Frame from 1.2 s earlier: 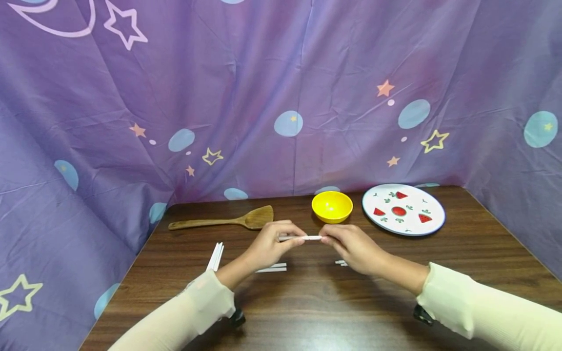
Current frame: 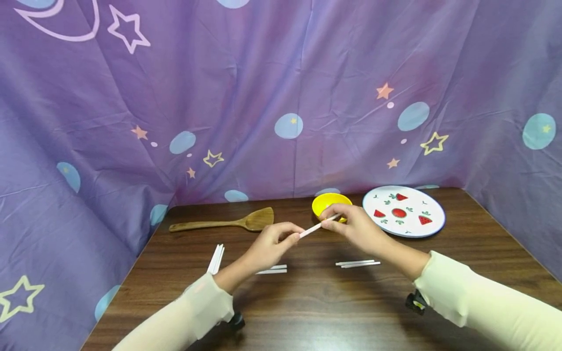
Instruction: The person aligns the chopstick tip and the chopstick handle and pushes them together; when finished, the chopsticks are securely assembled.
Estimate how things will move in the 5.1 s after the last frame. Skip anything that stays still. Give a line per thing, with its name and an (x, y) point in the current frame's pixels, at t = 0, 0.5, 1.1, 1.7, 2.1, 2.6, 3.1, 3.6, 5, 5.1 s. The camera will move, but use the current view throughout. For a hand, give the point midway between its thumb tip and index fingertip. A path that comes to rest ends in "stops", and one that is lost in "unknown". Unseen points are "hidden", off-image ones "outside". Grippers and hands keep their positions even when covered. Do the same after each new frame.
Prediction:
white chopstick: (311, 230) (309, 237) (294, 245) (252, 272) (229, 280) (222, 278) (220, 279) (217, 278) (218, 274) (218, 274)
left hand: (310, 233) (317, 241) (307, 242) (265, 266) (247, 270) (241, 271) (237, 271) (235, 271) (285, 265) (285, 266)
right hand: (327, 222) (324, 206) (328, 218) (352, 253) (353, 256) (354, 257) (353, 259) stops

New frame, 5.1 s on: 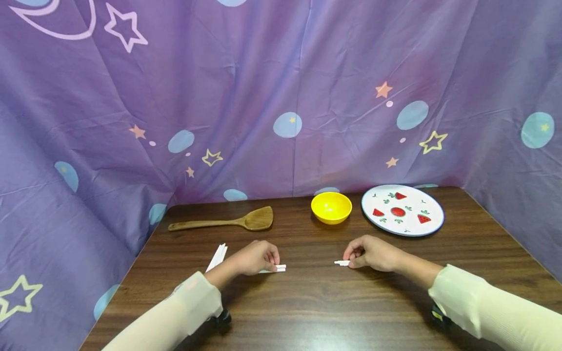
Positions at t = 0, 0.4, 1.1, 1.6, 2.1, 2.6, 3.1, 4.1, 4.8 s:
white chopstick handle: (271, 266) (271, 267) (273, 259) (285, 242) (292, 239) (291, 238) (293, 238) (294, 238) (293, 233)
white chopstick tip: (351, 261) (351, 261) (350, 251) (333, 241) (328, 238) (328, 237) (330, 237) (329, 238) (329, 231)
left hand: (284, 265) (285, 265) (289, 257) (303, 242) (309, 238) (309, 237) (311, 237) (311, 238) (311, 231)
right hand: (353, 262) (353, 262) (351, 250) (335, 240) (326, 237) (325, 237) (326, 238) (323, 239) (324, 232)

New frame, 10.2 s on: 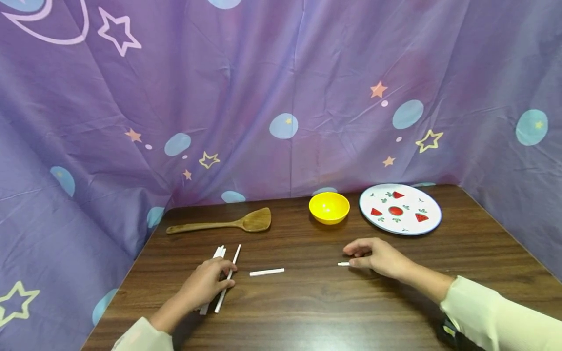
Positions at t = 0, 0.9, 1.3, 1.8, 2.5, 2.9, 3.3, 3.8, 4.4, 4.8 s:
white chopstick handle: (222, 295) (214, 295) stops
white chopstick handle: (267, 272) (267, 272) (267, 272) (270, 272) (270, 271) (274, 264) (280, 252) (288, 246) (292, 248) (292, 249)
white chopstick tip: (350, 264) (350, 264) (350, 264) (354, 264) (354, 265) (350, 256) (338, 248) (328, 246) stops
left hand: (246, 273) (238, 275) (248, 266) (285, 267) (288, 269) (293, 262) (301, 250) (307, 245) (312, 247) (310, 249)
right hand: (352, 255) (354, 260) (354, 261) (354, 264) (352, 259) (347, 252) (333, 244) (322, 245) (321, 247) (323, 250)

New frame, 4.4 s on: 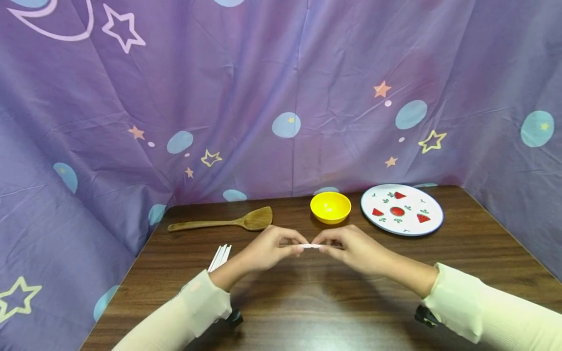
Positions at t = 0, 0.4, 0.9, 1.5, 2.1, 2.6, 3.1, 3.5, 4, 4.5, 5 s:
white chopstick handle: (293, 247) (293, 248) (295, 248) (297, 251) (298, 252) (296, 252) (285, 266) (277, 280) (238, 293) (224, 293) (224, 294)
white chopstick tip: (328, 247) (328, 248) (329, 246) (330, 249) (330, 250) (328, 247) (313, 235) (284, 239) (247, 256) (233, 260) (230, 262)
left hand: (313, 246) (311, 249) (314, 247) (315, 250) (315, 251) (312, 248) (304, 251) (288, 263) (251, 277) (239, 282) (236, 282)
right hand: (323, 246) (325, 249) (324, 248) (323, 251) (320, 252) (319, 249) (319, 227) (292, 226) (256, 244) (242, 249) (240, 251)

